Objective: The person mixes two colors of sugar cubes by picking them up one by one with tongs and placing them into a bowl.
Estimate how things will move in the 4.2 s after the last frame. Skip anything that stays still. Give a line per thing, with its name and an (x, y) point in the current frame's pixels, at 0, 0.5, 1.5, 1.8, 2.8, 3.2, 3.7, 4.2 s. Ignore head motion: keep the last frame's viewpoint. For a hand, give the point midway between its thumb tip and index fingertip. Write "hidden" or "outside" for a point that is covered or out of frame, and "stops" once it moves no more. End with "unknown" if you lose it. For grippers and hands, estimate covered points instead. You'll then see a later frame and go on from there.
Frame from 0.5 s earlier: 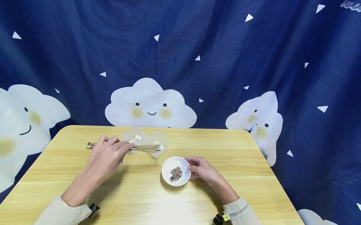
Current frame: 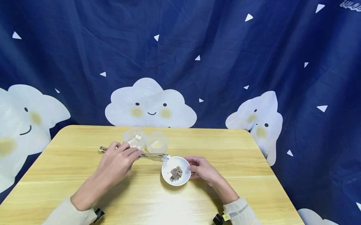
metal tongs: (134, 154) (140, 156) (131, 144) (126, 140) (111, 129) (108, 126) (111, 124) (118, 125)
white sugar cube: (169, 157) (170, 167) hidden hidden hidden hidden hidden hidden
left hand: (137, 153) (140, 156) (135, 145) (129, 140) (115, 127) (111, 124) (113, 123) (120, 126)

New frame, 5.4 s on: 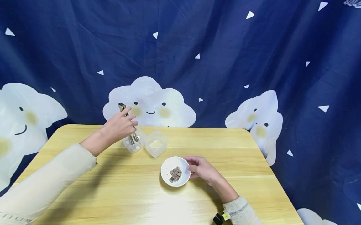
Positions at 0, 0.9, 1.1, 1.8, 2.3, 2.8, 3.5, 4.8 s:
metal tongs: (127, 124) (128, 125) (129, 125) (126, 123) (122, 122) (116, 122) (112, 123) (128, 136)
white sugar cube: hidden hidden hidden hidden (138, 139) (138, 138) (140, 136) (161, 148)
left hand: (126, 127) (127, 127) (128, 128) (125, 126) (121, 124) (117, 123) (116, 122) (126, 135)

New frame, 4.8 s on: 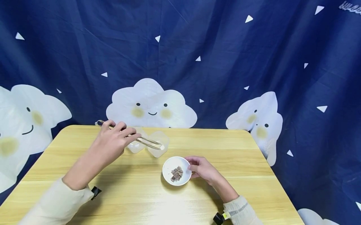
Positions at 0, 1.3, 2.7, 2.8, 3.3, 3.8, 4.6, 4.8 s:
metal tongs: (131, 135) (136, 140) (111, 125) (111, 125) (112, 125) (116, 128) (118, 130) (118, 130)
left hand: (129, 135) (136, 138) (116, 124) (116, 124) (116, 124) (117, 128) (121, 132) (122, 132)

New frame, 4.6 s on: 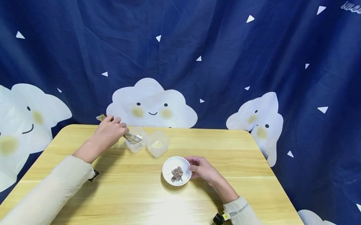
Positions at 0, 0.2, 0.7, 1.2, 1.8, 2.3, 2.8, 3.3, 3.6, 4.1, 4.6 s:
metal tongs: (118, 129) (118, 130) (118, 129) (117, 129) (116, 126) (113, 123) (117, 126) (127, 134) (135, 139) (143, 143) (151, 149)
white sugar cube: hidden hidden hidden hidden (141, 138) (142, 134) (149, 136) (159, 143) (166, 149) (172, 155) (178, 162)
left hand: (121, 131) (122, 132) (122, 132) (120, 130) (117, 127) (114, 123) (119, 125) (130, 132) (135, 137) (144, 143) (153, 148)

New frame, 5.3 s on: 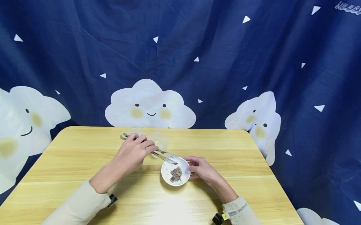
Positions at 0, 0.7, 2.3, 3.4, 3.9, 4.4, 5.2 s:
metal tongs: (149, 148) (137, 137) (112, 127) (119, 130) (120, 129) (123, 129) (132, 129)
left hand: (149, 147) (139, 137) (116, 128) (120, 130) (123, 131) (125, 132) (131, 133)

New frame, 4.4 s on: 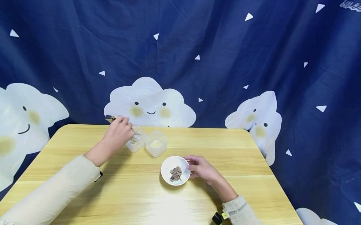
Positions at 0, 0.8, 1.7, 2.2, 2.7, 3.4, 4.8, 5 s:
metal tongs: (122, 128) (131, 128) (131, 129) (129, 128) (124, 129) (117, 129) (107, 130) (110, 132)
white sugar cube: hidden hidden hidden hidden (137, 139) (137, 139) (142, 133) (144, 134)
left hand: (124, 131) (130, 132) (131, 133) (130, 134) (128, 131) (121, 131) (109, 127) (112, 129)

